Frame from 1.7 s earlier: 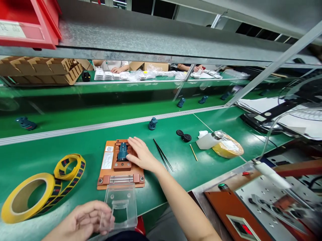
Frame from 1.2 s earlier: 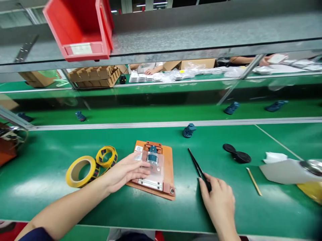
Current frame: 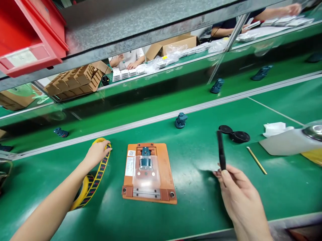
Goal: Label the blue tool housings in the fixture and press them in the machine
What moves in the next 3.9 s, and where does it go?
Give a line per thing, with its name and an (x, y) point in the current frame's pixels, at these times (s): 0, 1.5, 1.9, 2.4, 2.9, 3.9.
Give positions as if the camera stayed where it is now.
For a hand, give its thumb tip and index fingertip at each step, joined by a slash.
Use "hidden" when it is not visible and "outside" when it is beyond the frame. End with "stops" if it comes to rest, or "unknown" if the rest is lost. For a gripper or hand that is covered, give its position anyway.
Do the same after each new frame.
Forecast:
black tweezers: (221, 151) (117, 159) (159, 144) (164, 143) (163, 144) (196, 143)
yellow label roll with trailing strip: (80, 191) (61, 203) (70, 192) (75, 192) stops
left hand: (112, 147)/(112, 144) (96, 179)/(98, 178) (116, 154)/(110, 148) (144, 203)/(147, 184) (144, 198)/(148, 185) (150, 188)/(145, 161)
right hand: (222, 170)/(220, 165) (101, 171)/(109, 166) (145, 152)/(151, 150) (151, 153)/(156, 151) (151, 153)/(155, 151) (179, 146)/(182, 144)

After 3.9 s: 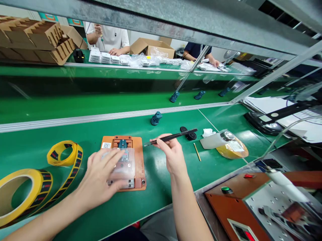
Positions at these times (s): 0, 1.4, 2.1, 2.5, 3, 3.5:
blue tool housing: (123, 147) (120, 149) (135, 154) (149, 156) (148, 162) (134, 162)
black tweezers: (170, 137) (170, 157) stops
clear hinged fixture cover: (122, 166) (121, 207) (121, 224) stops
left hand: (125, 178)/(123, 152) (115, 213)/(130, 208) (132, 138)/(133, 129) (145, 144)/(144, 132) (148, 148)/(146, 137) (140, 142)/(134, 151)
right hand: (157, 139)/(159, 137) (125, 152)/(116, 149) (130, 169)/(140, 146) (150, 166)/(150, 157) (156, 154)/(148, 161) (139, 164)/(133, 166)

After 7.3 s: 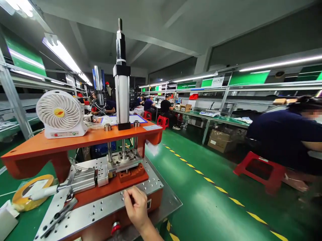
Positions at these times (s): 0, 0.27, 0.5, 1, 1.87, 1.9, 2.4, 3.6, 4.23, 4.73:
blue tool housing: hidden hidden hidden hidden outside outside outside outside outside (106, 212)
right hand: (127, 192)/(127, 202) (127, 193)/(127, 202) (127, 193)/(127, 202) (125, 194)/(124, 201) (124, 194)/(124, 199) (124, 194)/(124, 199) (124, 194)/(124, 200) (124, 194)/(123, 200) (124, 197)/(122, 203) (132, 169)/(128, 164)

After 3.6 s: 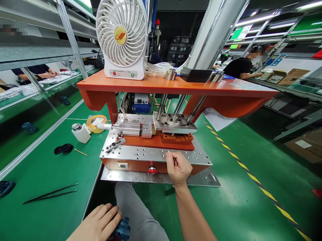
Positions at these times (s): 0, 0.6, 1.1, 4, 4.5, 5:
blue tool housing: (121, 229) (118, 219) (153, 160) hidden hidden hidden
blue tool housing: (30, 128) (30, 128) (30, 128) (30, 128) outside hidden
left hand: (109, 224)/(122, 214) (101, 217)/(120, 207) (152, 164)/(156, 146) unknown
right hand: (169, 153)/(166, 157) (169, 155)/(166, 159) (177, 134)/(174, 128) unknown

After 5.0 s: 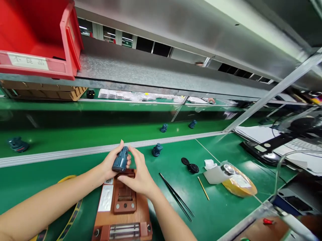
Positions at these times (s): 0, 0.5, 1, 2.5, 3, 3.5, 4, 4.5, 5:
blue tool housing: (121, 159) (126, 187) stops
black tweezers: (177, 196) (177, 196) (177, 196) (108, 187) (121, 181) (146, 168) (144, 169) (145, 169) (151, 165)
yellow label roll with trailing strip: (38, 236) (38, 236) (38, 236) outside outside outside stops
clear hinged fixture cover: hidden outside outside (124, 207) stops
left hand: (124, 141)/(130, 153) (90, 192)/(94, 187) outside (57, 221)/(52, 218) (70, 199)/(70, 196) (89, 188)/(82, 174) (119, 237)/(127, 218) (123, 234)/(128, 212) (127, 237)/(132, 198)
right hand: (121, 175)/(129, 148) (125, 203)/(124, 171) (153, 189)/(151, 179) (90, 201)/(94, 192) (102, 191)/(106, 189) (137, 175)/(138, 175) (136, 176)/(138, 176) (136, 176)/(137, 176) (144, 169)/(145, 168)

